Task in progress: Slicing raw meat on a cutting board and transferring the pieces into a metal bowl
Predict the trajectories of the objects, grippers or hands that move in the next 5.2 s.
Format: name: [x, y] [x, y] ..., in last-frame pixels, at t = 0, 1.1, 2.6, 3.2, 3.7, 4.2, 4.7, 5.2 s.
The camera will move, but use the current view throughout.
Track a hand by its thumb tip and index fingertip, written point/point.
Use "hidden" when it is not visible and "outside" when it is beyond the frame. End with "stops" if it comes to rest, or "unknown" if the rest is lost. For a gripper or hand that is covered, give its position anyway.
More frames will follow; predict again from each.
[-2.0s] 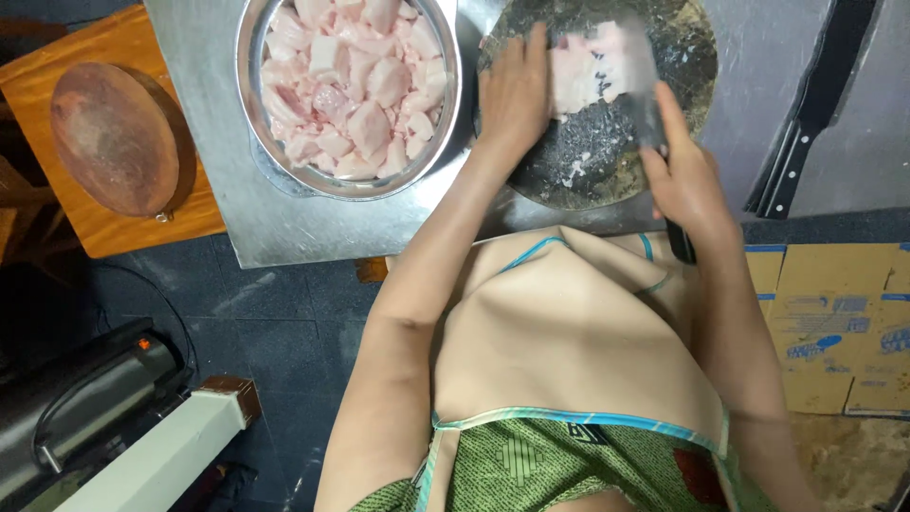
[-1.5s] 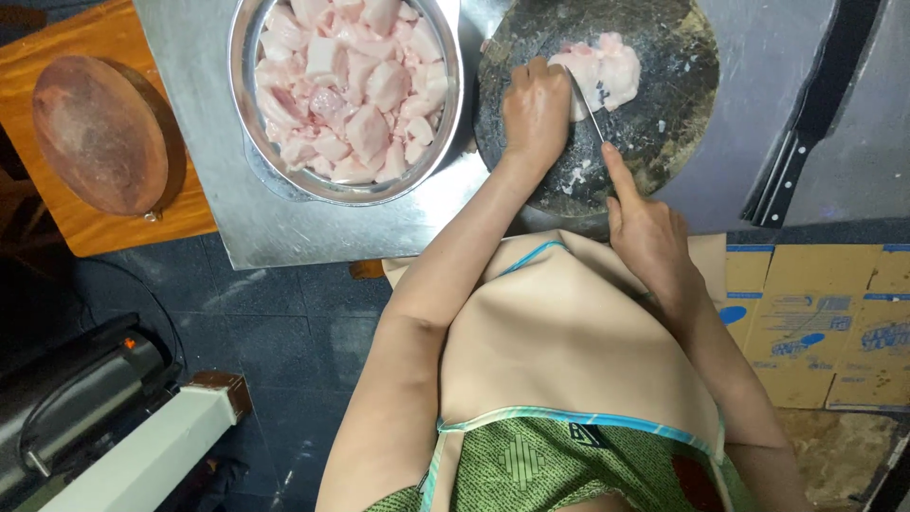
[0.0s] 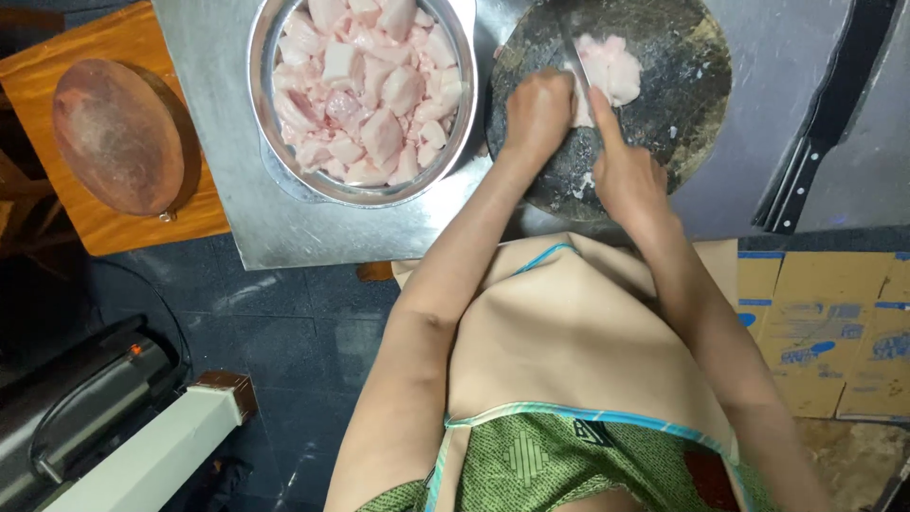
black-handled kitchen knife: [586, 88] [623, 145] [691, 170] [661, 134] [635, 144] [611, 129] [607, 135] [669, 183]
large fatty slab of raw meat: [603, 77] [623, 83] [618, 90] [634, 86] [613, 94] [597, 95] [592, 91] [615, 91]
left hand: [560, 83]/[562, 100] [584, 112]/[585, 107] [599, 124]/[597, 90] [607, 113]/[602, 89] [559, 140]/[564, 100] [577, 141]/[578, 135] [553, 118]/[556, 103] [611, 99]/[620, 81]
right hand: [606, 156]/[594, 89] [629, 221]/[631, 157] [685, 221]/[708, 164] [671, 183]/[676, 118] [652, 218]/[643, 159] [645, 190]/[625, 135] [636, 195]/[619, 135] [668, 227]/[689, 169]

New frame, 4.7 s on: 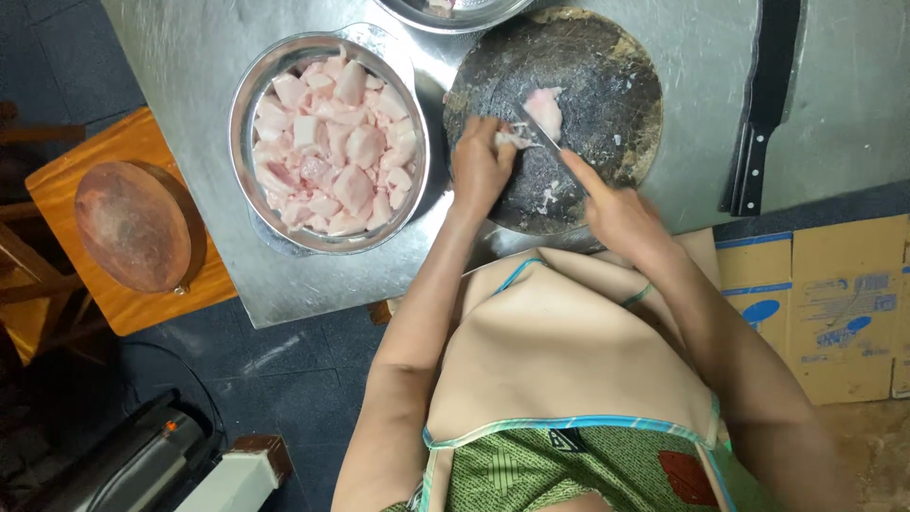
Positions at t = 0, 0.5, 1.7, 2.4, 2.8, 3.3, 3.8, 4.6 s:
black-handled kitchen knife: [557, 154] [622, 187] [582, 119] [583, 114] [584, 113] [587, 117] [595, 163] [528, 129]
large fatty slab of raw meat: [539, 117] [563, 113] hidden hidden hidden hidden hidden hidden
small pink meat scrap: hidden hidden hidden outside [319, 88] hidden hidden hidden
left hand: [509, 146]/[509, 132] [561, 120]/[566, 104] outside outside [310, 94]/[314, 107] [356, 72]/[361, 81] [538, 144]/[524, 109] [521, 139]/[519, 130]
right hand: [595, 203]/[568, 152] [629, 228]/[638, 172] [584, 174]/[589, 134] [586, 170]/[592, 132] [589, 168]/[595, 127] [590, 169]/[596, 126] [606, 213]/[608, 167] [554, 191]/[542, 139]

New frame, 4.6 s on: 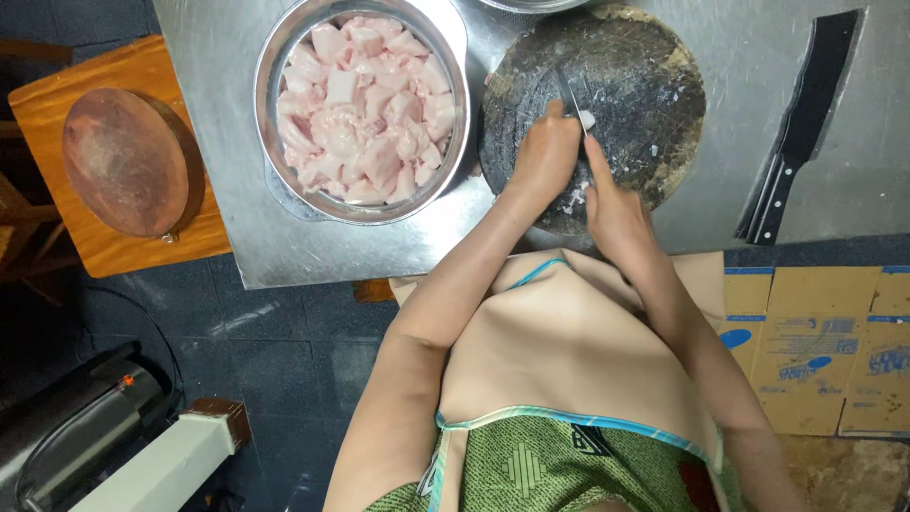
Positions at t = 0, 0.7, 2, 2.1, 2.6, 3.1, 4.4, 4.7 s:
black-handled kitchen knife: [577, 125] [593, 177] [672, 178] [666, 179] [636, 186] [637, 189] [658, 186] [617, 172]
small whitish meat chunk: [584, 121] [581, 130] [606, 145] hidden hidden hidden hidden hidden
left hand: [563, 135]/[561, 125] [559, 147]/[560, 143] [594, 160]/[604, 149] [542, 146]/[554, 127] [393, 164]/[371, 148] [379, 103]/[391, 113] [573, 123]/[576, 84] [579, 130]/[576, 122]
right hand: [592, 192]/[590, 138] [602, 240]/[597, 187] [667, 224]/[691, 170] [661, 224]/[684, 169] [638, 231]/[654, 176] [638, 234]/[655, 179] [655, 243]/[673, 191] [626, 238]/[624, 188]

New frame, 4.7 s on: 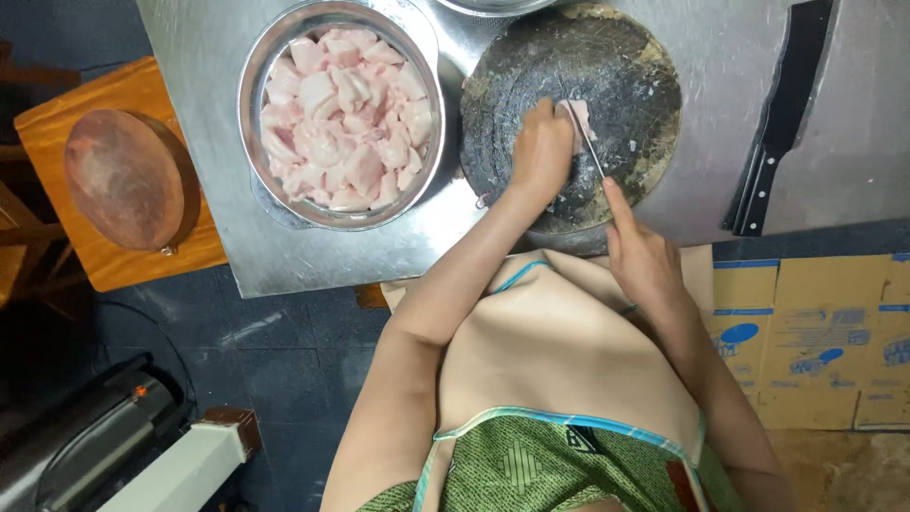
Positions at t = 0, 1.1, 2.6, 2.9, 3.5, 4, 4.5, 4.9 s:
black-handled kitchen knife: [597, 166] [606, 180] [562, 181] [537, 139] [600, 183] [670, 169] [631, 163] [611, 168]
flat pink piece of raw meat: [574, 124] [573, 132] [569, 131] [570, 131] [563, 134] [612, 149] hidden hidden
left hand: [561, 126]/[558, 119] [552, 145]/[540, 115] [531, 146]/[526, 145] [529, 150]/[524, 143] [539, 132]/[534, 106] [608, 153]/[612, 152] [373, 152]/[374, 114] [336, 107]/[344, 121]
right hand: [610, 231]/[605, 181] [614, 228]/[616, 171] [578, 237]/[567, 186] [553, 186]/[543, 136] [607, 222]/[610, 167] [661, 214]/[696, 162] [626, 208]/[654, 151] [609, 213]/[629, 155]

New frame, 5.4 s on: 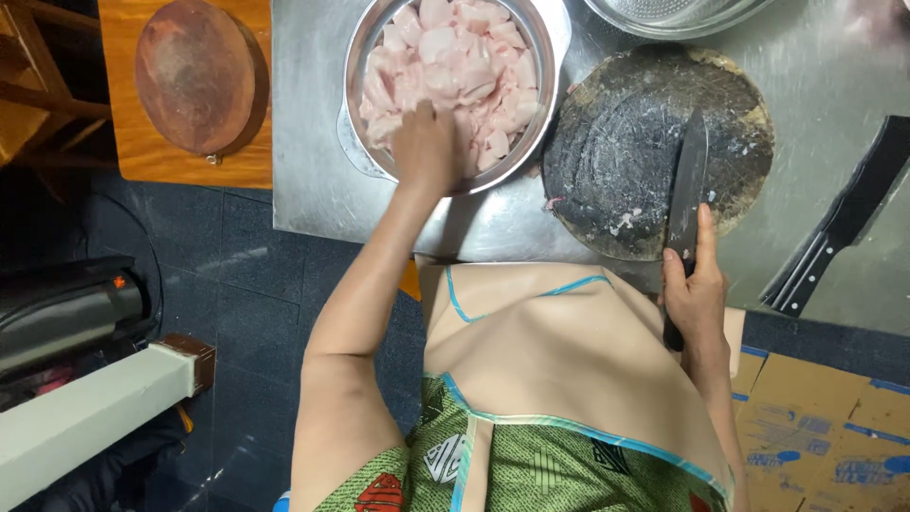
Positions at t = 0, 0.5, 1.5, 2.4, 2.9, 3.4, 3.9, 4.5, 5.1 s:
black-handled kitchen knife: [685, 213] [686, 215] [644, 201] [624, 129] [624, 160] [676, 176] [654, 162] [738, 195] [714, 180]
thick pink strip of raw meat: hidden [441, 121] [636, 154] [624, 135] [621, 140] [641, 147] [642, 137] [689, 125] hidden
left hand: [444, 139]/[439, 120] [437, 120]/[428, 101] [620, 156]/[614, 145] [607, 149]/[602, 134] [599, 157]/[597, 127] [639, 164]/[630, 132] [633, 158]/[629, 142] [685, 145]/[693, 135] [516, 84]/[515, 73]
right hand: [672, 253]/[704, 206] [675, 255]/[706, 209] [640, 265]/[647, 215] [620, 183]/[626, 127] [624, 216]/[628, 161] [668, 233]/[683, 175] [648, 222]/[660, 165] [712, 231]/[762, 193] [685, 223]/[716, 183]

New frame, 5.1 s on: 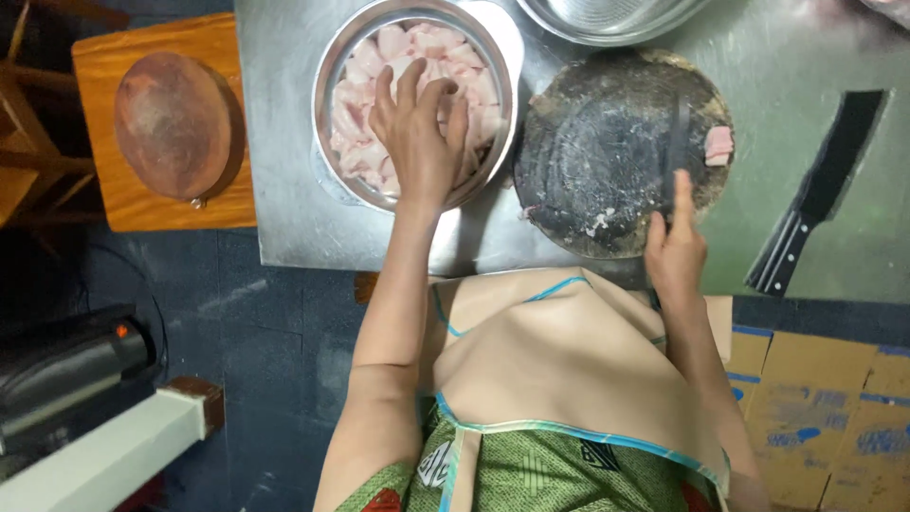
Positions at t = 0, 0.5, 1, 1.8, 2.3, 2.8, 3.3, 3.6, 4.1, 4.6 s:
black-handled kitchen knife: [678, 171] [634, 159] [650, 152] [648, 159] [651, 163] [654, 165] [652, 175] stops
small pink meat cube: [718, 145] [711, 113] hidden hidden hidden hidden hidden hidden hidden hidden
left hand: [470, 102]/[468, 92] [728, 145]/[722, 149] [457, 111]/[445, 81] [420, 82]/[409, 64] [367, 101]/[374, 100] [401, 116]/[393, 100] [446, 93]/[447, 110] [476, 117]/[463, 68] [540, 129]/[501, 82] [530, 138]/[507, 100]
right hand: [657, 215]/[681, 174] [630, 219]/[636, 205] [644, 213]/[657, 165] [642, 214]/[652, 168] [644, 214]/[657, 171] [648, 216]/[664, 175] [649, 211]/[665, 168] stops

